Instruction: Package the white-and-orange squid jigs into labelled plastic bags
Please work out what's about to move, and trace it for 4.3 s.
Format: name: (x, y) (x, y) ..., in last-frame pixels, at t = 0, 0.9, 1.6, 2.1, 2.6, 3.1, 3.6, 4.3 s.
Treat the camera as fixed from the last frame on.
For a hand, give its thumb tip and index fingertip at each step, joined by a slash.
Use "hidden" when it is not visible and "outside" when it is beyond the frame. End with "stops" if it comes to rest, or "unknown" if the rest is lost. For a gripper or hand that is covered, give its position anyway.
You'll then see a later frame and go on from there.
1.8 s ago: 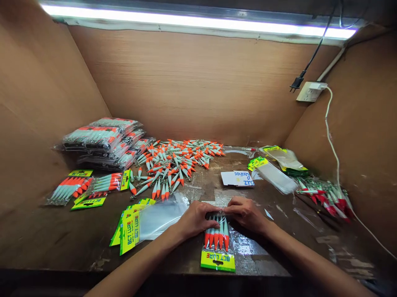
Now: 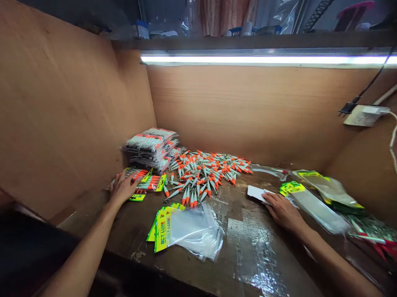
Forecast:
folded white card with blue lettering: (260, 195) (228, 191) (231, 198) (221, 185) (221, 191) (228, 195) (227, 192) (228, 192)
white-and-orange squid jig: hidden hidden (204, 150) (239, 178) (233, 189) (228, 201) (223, 198) (228, 199)
left hand: (140, 175)/(136, 172) (231, 213)/(220, 179) (222, 216)/(223, 185) (212, 198)/(210, 176) (215, 203)/(219, 180) (213, 207)/(222, 183) (215, 199)/(220, 178) (223, 198)/(226, 179)
right hand: (269, 205)/(261, 196) (241, 181)/(235, 178) (204, 152)/(206, 151) (245, 179)/(242, 179) (228, 198)/(226, 199) (209, 160)/(208, 158) (214, 147)/(215, 148) (247, 218)/(243, 205)

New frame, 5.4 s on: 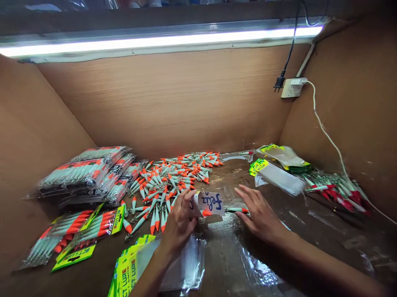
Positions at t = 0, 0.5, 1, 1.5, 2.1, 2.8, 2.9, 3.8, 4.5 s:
folded white card with blue lettering: (208, 204) (208, 204) (198, 210) (202, 212) (204, 213) (205, 212) (206, 213) (205, 214) (207, 216)
white-and-orange squid jig: (206, 213) (206, 214) (205, 218) (203, 221) (204, 224) (207, 222) (208, 223) (209, 222) (211, 225)
white-and-orange squid jig: (237, 210) (232, 198) (217, 207) (202, 216) (203, 219) (207, 217) (207, 218) (208, 218) (210, 220)
pair of white-and-orange squid jigs: hidden hidden hidden hidden hidden (218, 205) (216, 207) (207, 210) (209, 212)
left hand: (191, 217)/(196, 192) (191, 219)/(198, 194) (191, 224)/(198, 197) (186, 228)/(194, 198) (187, 231)/(194, 201) (189, 228)/(197, 200) (190, 228)/(198, 200) (193, 231)/(197, 203) (194, 234)/(199, 204)
right hand: (239, 213)/(234, 192) (241, 204)/(238, 200) (206, 211)/(208, 214) (191, 180)/(192, 183) (191, 191)/(191, 191) (225, 201)/(222, 200) (220, 203)/(218, 202) (204, 187)/(204, 188) (186, 169)/(188, 168)

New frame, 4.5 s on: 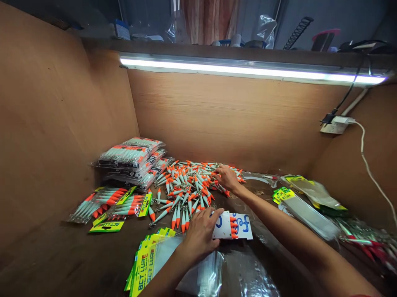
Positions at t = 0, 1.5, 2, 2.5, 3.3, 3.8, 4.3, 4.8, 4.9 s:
folded white card with blue lettering: (231, 226) (245, 247) (237, 246) (264, 256) (263, 250) (263, 248) (271, 278) (276, 281) (277, 282)
clear bag with yellow BCT Lure header: (166, 260) (166, 260) (166, 260) (175, 261) (226, 251) (216, 249) (225, 255) (226, 248) (226, 248)
white-and-orange squid jig: (234, 237) (256, 259) hidden hidden hidden (249, 244) (260, 290) (263, 289) (262, 292)
white-and-orange squid jig: (234, 231) (255, 253) hidden hidden hidden (252, 240) (261, 280) (262, 281) (263, 284)
pair of white-and-orange squid jigs: (233, 223) (255, 246) hidden hidden hidden (256, 236) (261, 268) (262, 269) (262, 271)
white-and-orange squid jig: (217, 175) hidden hidden hidden hidden (260, 231) (262, 257) stops
left hand: (215, 240)/(224, 212) (237, 263)/(243, 231) (199, 242)/(199, 226) (175, 237)/(176, 239) (235, 226)/(232, 233) (229, 229)/(232, 228) (239, 248)/(246, 236) (263, 287)/(260, 279) (259, 278)/(259, 281)
right hand: (213, 175)/(214, 175) (250, 234)/(250, 235) (241, 264)/(232, 223) (283, 265)/(261, 244) (262, 244)/(265, 220) (279, 272)/(277, 261) outside/(291, 286) outside/(289, 281) outside/(287, 277)

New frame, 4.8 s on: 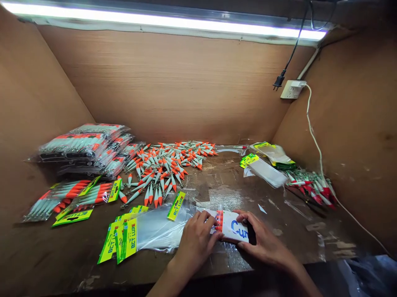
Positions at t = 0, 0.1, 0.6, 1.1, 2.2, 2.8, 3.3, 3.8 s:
folded white card with blue lettering: (230, 225) (230, 226) (230, 226) (229, 228) (230, 224) (232, 219) stops
clear bag with yellow BCT Lure header: (191, 212) (191, 212) (198, 210) (196, 214) (201, 216) (205, 214) (206, 212) hidden
white-and-orange squid jig: (219, 233) (219, 235) hidden hidden (221, 230) (228, 228) (229, 226) hidden
white-and-orange squid jig: (219, 229) (219, 230) hidden hidden (221, 226) (228, 223) (229, 222) hidden
pair of white-and-orange squid jigs: (220, 220) (220, 222) (220, 219) hidden (221, 219) (227, 216) (229, 215) hidden
white-and-orange squid jig: (220, 213) (220, 214) (222, 211) (221, 214) (222, 212) (227, 209) (228, 208) hidden
left hand: (219, 232)/(217, 227) (216, 227)/(216, 229) (219, 235)/(223, 235) (225, 251)/(225, 220) (221, 245)/(225, 204) (220, 237)/(225, 206) (220, 241)/(225, 207) unknown
right hand: (246, 244)/(239, 223) (245, 243)/(238, 221) (242, 243)/(239, 210) (238, 249)/(231, 217) (234, 243)/(233, 212) (241, 233)/(236, 206) (242, 229)/(237, 205) (238, 231)/(236, 202)

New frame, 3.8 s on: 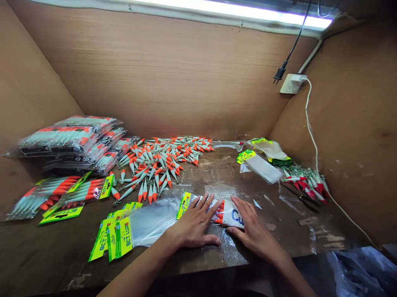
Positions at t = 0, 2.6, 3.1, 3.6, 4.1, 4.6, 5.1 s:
folded white card with blue lettering: (228, 214) (196, 186) (200, 177) (235, 151) (238, 178) stops
clear bag with yellow BCT Lure header: hidden hidden (205, 203) (201, 201) (200, 203) (205, 195) (206, 189)
white-and-orange squid jig: hidden hidden hidden hidden (194, 210) (199, 199) hidden
white-and-orange squid jig: hidden hidden hidden hidden (199, 206) (202, 197) hidden
pair of white-and-orange squid jigs: hidden hidden hidden hidden (203, 201) (207, 194) hidden
right hand: (232, 226)/(231, 198) (194, 203)/(192, 160) (195, 199)/(196, 159) (232, 157)/(245, 138) (205, 196)/(206, 201) (210, 189)/(210, 191) (210, 187)/(208, 189)

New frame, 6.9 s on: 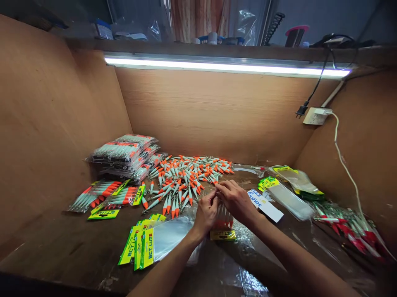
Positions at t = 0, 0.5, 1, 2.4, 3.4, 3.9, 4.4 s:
folded white card with blue lettering: (267, 206) (267, 206) (267, 206) (267, 206) (267, 206) (263, 208) (255, 209)
clear bag with yellow BCT Lure header: (223, 219) (224, 222) (231, 227) (235, 252) (233, 256) (215, 239) (98, 192)
white-and-orange squid jig: hidden hidden (222, 228) (225, 250) (223, 254) (205, 244) hidden
white-and-orange squid jig: hidden hidden (227, 228) (230, 250) (228, 254) (210, 241) hidden
pair of white-and-orange squid jigs: hidden hidden (234, 229) (237, 251) (235, 254) (217, 236) hidden
white-and-orange squid jig: hidden hidden (241, 229) (245, 252) (243, 255) (224, 232) hidden
left hand: (221, 195)/(225, 191) (222, 194)/(227, 197) (224, 193)/(229, 195) (234, 236)/(235, 216) (231, 238)/(230, 216) (206, 222)/(202, 210) (113, 177)/(107, 174)
right hand: (220, 193)/(215, 188) (239, 174)/(235, 176) (268, 187)/(262, 180) (239, 221)/(238, 224) (258, 241)/(246, 230) (270, 225)/(269, 204) (275, 215)/(267, 207)

